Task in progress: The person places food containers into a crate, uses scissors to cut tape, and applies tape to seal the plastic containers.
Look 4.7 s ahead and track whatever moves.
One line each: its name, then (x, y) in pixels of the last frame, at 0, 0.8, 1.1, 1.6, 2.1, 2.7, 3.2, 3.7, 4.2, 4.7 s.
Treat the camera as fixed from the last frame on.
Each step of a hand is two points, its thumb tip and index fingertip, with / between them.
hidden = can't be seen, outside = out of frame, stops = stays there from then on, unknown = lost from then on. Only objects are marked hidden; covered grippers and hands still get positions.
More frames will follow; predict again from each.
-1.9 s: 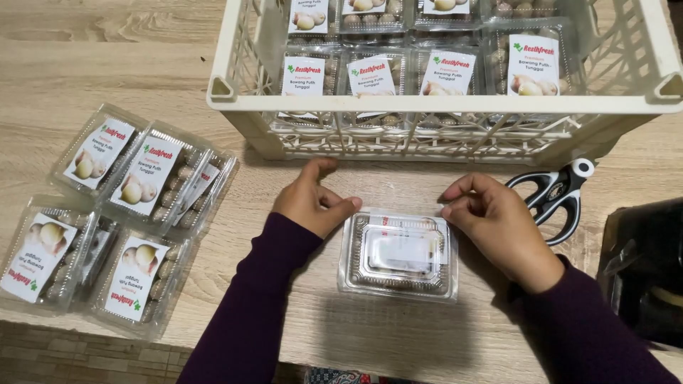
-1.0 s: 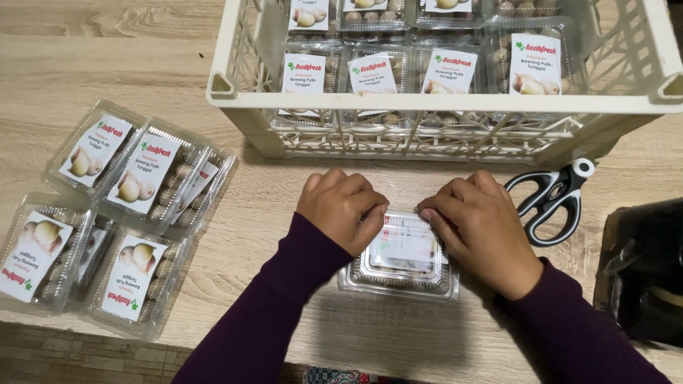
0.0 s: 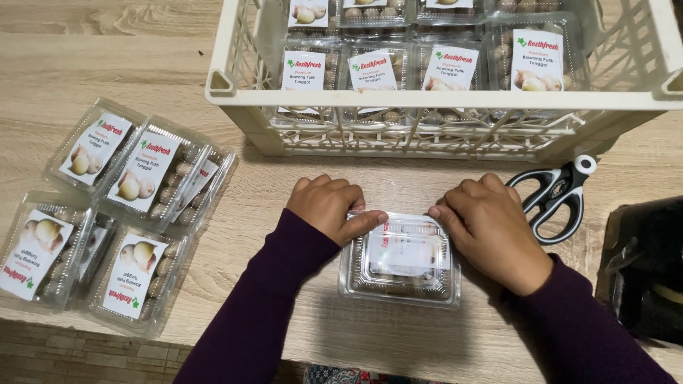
clear plastic garlic container with label: (400, 259) (396, 273) (395, 268) (414, 277) (410, 270) (397, 253) (395, 265) (393, 276) (391, 283) (388, 285)
black and white scissors: (568, 181) (568, 181) (568, 181) (568, 181) (568, 181) (568, 181) (557, 248) (518, 296) (496, 303) (497, 301)
left hand: (383, 216)/(354, 217) (386, 227)/(368, 233) (389, 224)/(370, 233) (385, 228)/(372, 234) (364, 229)/(350, 234) (356, 187)/(350, 199) (394, 223)/(391, 230) (399, 233)/(392, 243) (400, 242)/(395, 251) (400, 243)/(393, 251)
right hand: (434, 208)/(444, 218) (422, 223)/(436, 236) (431, 207)/(429, 219) (414, 227)/(437, 241) (456, 200)/(456, 211) (497, 188)/(506, 190) (532, 298)/(558, 269) (544, 342)/(527, 293) (502, 345)/(484, 292) (505, 343)/(487, 294)

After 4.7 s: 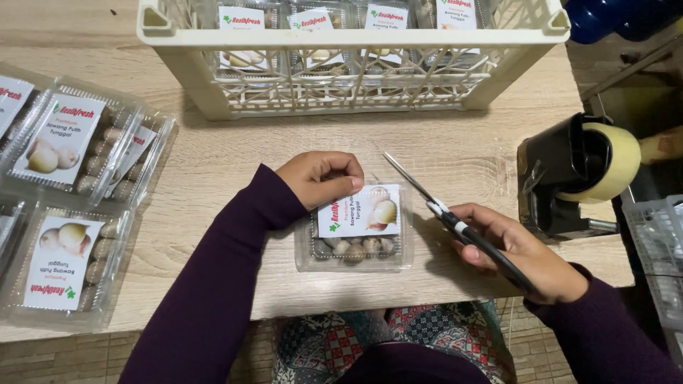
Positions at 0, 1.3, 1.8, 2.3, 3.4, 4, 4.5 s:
black and white scissors: (450, 220) (447, 228) (445, 229) (455, 207) (434, 200) (422, 203) (421, 203)
left hand: (361, 184)/(356, 194) (359, 188)/(354, 198) (359, 191)/(355, 201) (340, 163)/(324, 159) (350, 190)/(353, 174) (352, 192)/(360, 182) (352, 193)/(360, 186)
right hand: (460, 255)/(440, 223) (454, 257)/(436, 230) (452, 260)/(437, 232) (464, 240)/(447, 213) (445, 231)/(423, 202) (435, 232)/(413, 210) (431, 231)/(411, 209)

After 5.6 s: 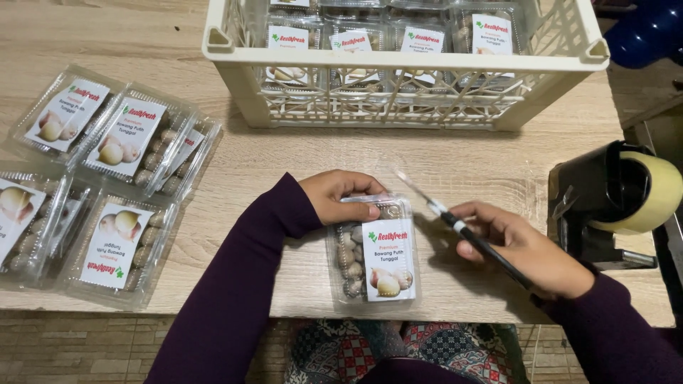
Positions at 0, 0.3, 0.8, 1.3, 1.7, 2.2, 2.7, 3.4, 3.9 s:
clear plastic garlic container with label: (374, 251) (376, 227) (386, 202) (382, 207) stops
black and white scissors: (452, 221) (463, 188) (461, 160) stops
strip of clear tape: hidden hidden hidden hidden (616, 244) (667, 290) (656, 312) (595, 300) (594, 303)
left hand: (378, 216)/(391, 208) (371, 190)/(376, 172) (358, 184)/(352, 147) (595, 283)/(586, 247) (621, 277)/(595, 250) (618, 265)/(585, 243) (616, 263)/(579, 243) (602, 267)/(579, 239) (618, 276)/(603, 276)
right hand: (456, 251)/(440, 225) (469, 222)/(473, 181) (547, 221)/(553, 195) (643, 242)/(624, 241) (632, 242)/(621, 246) (682, 313)/(678, 328) (672, 365)/(656, 371) (595, 342)/(587, 345) (588, 332)/(577, 335)

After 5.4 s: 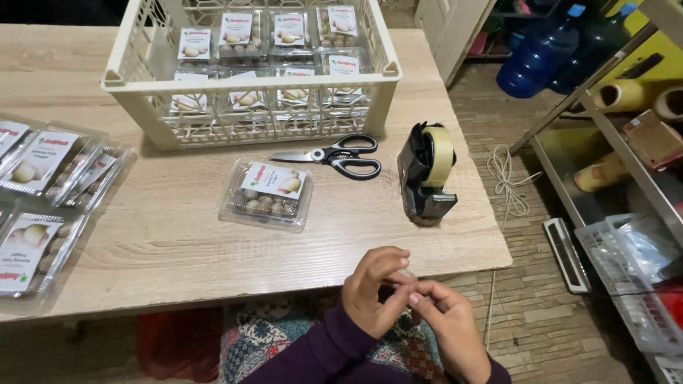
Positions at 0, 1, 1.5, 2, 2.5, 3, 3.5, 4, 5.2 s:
strip of clear tape: (409, 279) (406, 284) (401, 300) (324, 236) (283, 208) (291, 257) (288, 230) (299, 244) (309, 249)
left hand: (413, 282)/(404, 262) (388, 309)/(407, 284) (399, 318)/(382, 257) (304, 265)/(270, 215) (262, 226)/(236, 187) (270, 272)/(218, 213) (259, 251)/(206, 189) (273, 262)/(274, 248) (287, 263)/(284, 228)
right hand: (410, 296)/(402, 293) (403, 295)/(411, 276) (407, 293)/(418, 290) (336, 208)/(342, 205) (296, 189)/(301, 193) (311, 241)/(314, 241) (312, 212)/(314, 212) (318, 230)/(323, 228) (332, 243)/(331, 235)

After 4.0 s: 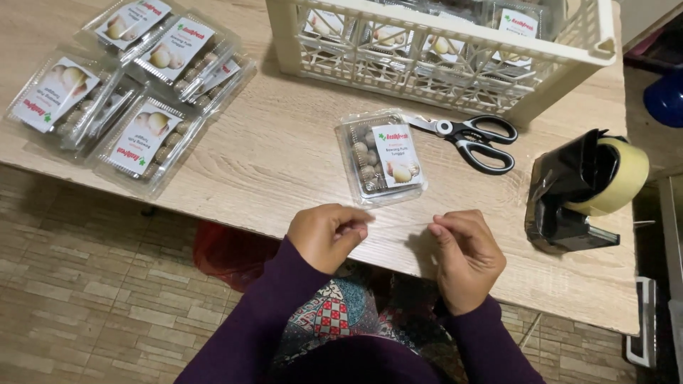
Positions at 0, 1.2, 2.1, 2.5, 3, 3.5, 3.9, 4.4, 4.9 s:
strip of clear tape: (400, 225) (425, 243) (405, 204) (402, 202) (402, 205) (401, 203) stops
left hand: (364, 233)/(369, 218) (393, 247)/(391, 204) (371, 207)/(327, 154) (367, 206)/(338, 163) (364, 208)/(334, 165) (363, 209)/(336, 169) (361, 209)/(339, 174) (362, 206)/(340, 174) (359, 203)/(337, 173)
right hand: (429, 219)/(436, 220) (465, 250)/(466, 240) (441, 198)/(464, 165) (440, 195)/(452, 173) (435, 194)/(443, 189) (431, 191)/(438, 187) (427, 191)/(433, 185) stops

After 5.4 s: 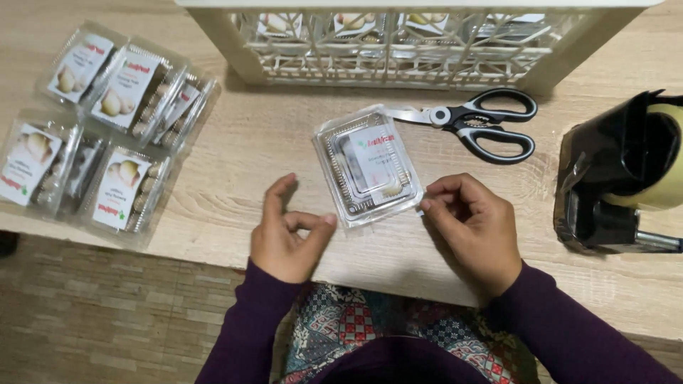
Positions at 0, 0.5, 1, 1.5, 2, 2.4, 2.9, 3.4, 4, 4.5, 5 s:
clear plastic garlic container with label: (367, 165) (368, 162) (366, 162) (365, 164) (367, 165) (363, 167) (361, 167) (357, 183) (361, 196) (367, 208) (367, 212)
black and white scissors: (459, 118) (459, 118) (459, 118) (459, 118) (459, 118) (459, 118) (459, 118) (459, 118) (461, 170) (447, 284) (423, 278)
strip of clear tape: (381, 217) (405, 203) (398, 205) hidden hidden hidden hidden hidden hidden hidden hidden
left hand: (329, 220)/(293, 178) (395, 207)/(397, 160) (390, 209)/(394, 160) (387, 215)/(390, 163) (378, 222)/(385, 170) (366, 216)/(385, 170) (365, 216)/(382, 169) (360, 245)/(369, 185) (386, 172)/(386, 144) (381, 152)/(372, 159) (378, 151)/(370, 160)
right hand: (424, 200)/(426, 192) (424, 200)/(432, 187) (402, 212)/(410, 210) (395, 210)/(404, 210) (399, 211)/(408, 215) (389, 212)/(410, 214) (376, 221)/(379, 226) (437, 190)/(447, 186) (468, 207)/(473, 179) (463, 317)/(438, 277) (421, 309)/(414, 273)

